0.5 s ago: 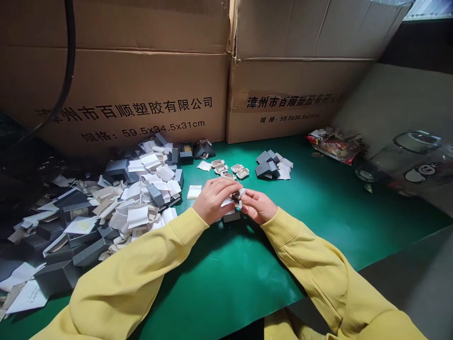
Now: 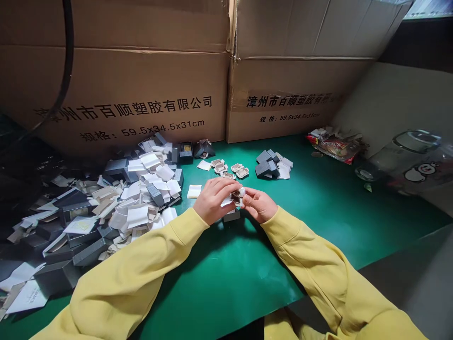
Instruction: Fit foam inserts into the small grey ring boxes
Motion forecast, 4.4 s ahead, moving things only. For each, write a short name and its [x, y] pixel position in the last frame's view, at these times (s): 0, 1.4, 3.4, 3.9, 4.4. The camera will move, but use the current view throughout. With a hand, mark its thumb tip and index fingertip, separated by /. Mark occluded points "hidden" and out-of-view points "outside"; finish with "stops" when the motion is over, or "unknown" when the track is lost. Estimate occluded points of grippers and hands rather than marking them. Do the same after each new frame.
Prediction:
small grey hinged ring box: [231, 209] [231, 210] [229, 198] [229, 199] hidden
beige ring box insert: [238, 196] [244, 189] [221, 185] [221, 185] hidden
left hand: [237, 202]/[242, 189] [223, 210]/[233, 195] unknown
right hand: [243, 198]/[235, 190] [246, 186]/[243, 183] [236, 204]/[233, 192] [235, 204]/[233, 192] unknown

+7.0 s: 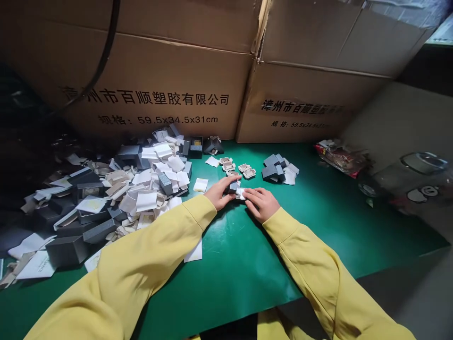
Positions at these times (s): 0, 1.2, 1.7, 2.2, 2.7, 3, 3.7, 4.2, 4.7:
left hand: [234, 196]/[242, 177] [237, 194]/[245, 184] [238, 198]/[237, 189] [237, 201]/[236, 192] [234, 200]/[240, 183] [234, 202]/[244, 186] [236, 203]/[240, 185] stops
right hand: [247, 201]/[241, 195] [239, 198]/[236, 191] [239, 200]/[236, 195] [238, 200]/[235, 193] [238, 203]/[236, 199] [236, 206]/[237, 202] [238, 209]/[234, 195] [251, 193]/[246, 183] [245, 194]/[247, 191]

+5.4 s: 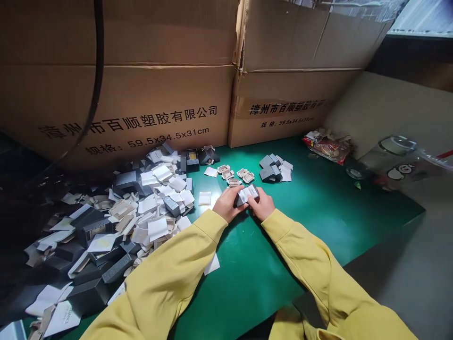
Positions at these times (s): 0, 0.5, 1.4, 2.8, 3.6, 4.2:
left hand: [247, 205]/[244, 188] [245, 205]/[242, 187] [246, 206]/[244, 192] [244, 201]/[238, 187] [240, 190]/[237, 188] [237, 187]/[237, 186]
right hand: [248, 196]/[250, 195] [249, 193]/[248, 196] [245, 197]/[245, 191] [245, 192]/[245, 191] [243, 195]/[243, 190] [246, 194]/[244, 186]

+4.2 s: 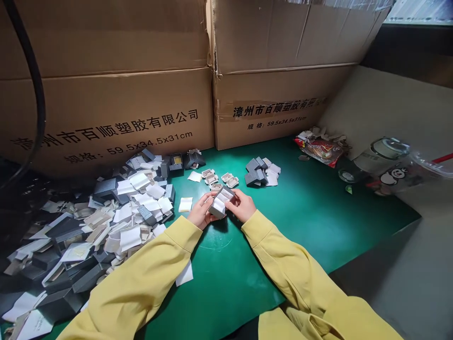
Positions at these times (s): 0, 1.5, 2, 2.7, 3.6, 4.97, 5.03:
small grey hinged ring box: [222, 202] [224, 205] [224, 206] [224, 201] [261, 164] [250, 159] [250, 159]
left hand: [214, 196]/[218, 194] [218, 202]/[222, 196] [224, 215]/[221, 196] [225, 214]/[223, 195] [257, 166]/[265, 156] [123, 191]/[104, 182] [118, 186]/[97, 175]
right hand: [225, 203]/[225, 193] [230, 196]/[227, 192] [225, 206]/[225, 208] [227, 206]/[226, 197] [264, 171]/[264, 161] [236, 191]/[240, 203] [235, 191]/[239, 203]

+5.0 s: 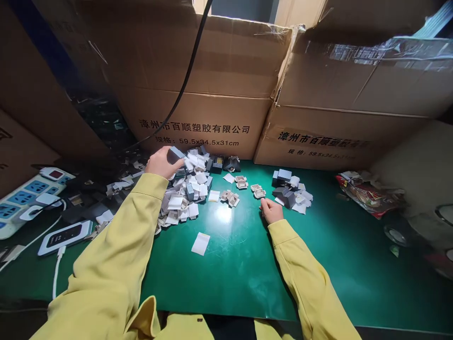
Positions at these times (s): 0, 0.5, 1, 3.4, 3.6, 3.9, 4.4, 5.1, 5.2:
small grey hinged ring box: [176, 156] [207, 175] [212, 234] [242, 204] stops
left hand: [184, 162]/[175, 150] [215, 179]/[213, 172] [218, 216]/[221, 223] [221, 200]/[221, 195] unknown
right hand: [262, 198]/[262, 210] [267, 207]/[261, 200] [270, 202]/[266, 195] [259, 209]/[254, 204] [254, 211]/[248, 202] [255, 205]/[251, 199] [232, 202]/[230, 194] [222, 204]/[214, 205] [222, 205]/[214, 206]

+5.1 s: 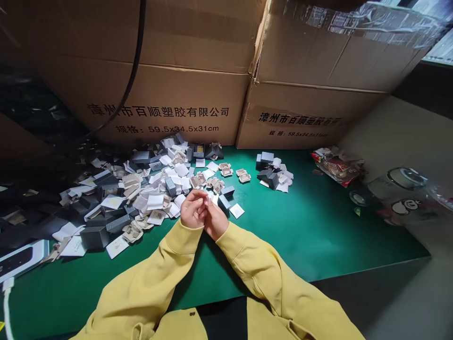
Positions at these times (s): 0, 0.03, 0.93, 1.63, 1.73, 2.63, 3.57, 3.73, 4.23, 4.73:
white square pad: [237, 211] [237, 211] [237, 211] [237, 211] [237, 211] [237, 211] [237, 211] [237, 211] [229, 191] [230, 191]
small grey hinged ring box: [226, 198] [226, 198] [226, 198] [226, 198] [226, 198] [226, 198] [223, 204] [213, 198] [182, 195] [189, 193]
left hand: [202, 200]/[205, 195] [201, 199]/[204, 196] [211, 200]/[213, 219] [210, 202]/[213, 204] [208, 201]/[214, 205] [190, 194]/[204, 191] [230, 211]/[222, 192] [219, 203]/[210, 191] [163, 187]/[184, 187] [187, 195]/[192, 181]
right hand: [208, 197]/[198, 199] [207, 197]/[199, 200] [213, 203]/[200, 200] [207, 206]/[203, 204] [206, 207]/[202, 204] [194, 222]/[196, 231] [254, 196]/[248, 197] [249, 198]/[243, 198] [232, 187]/[232, 184] [208, 202]/[210, 198]

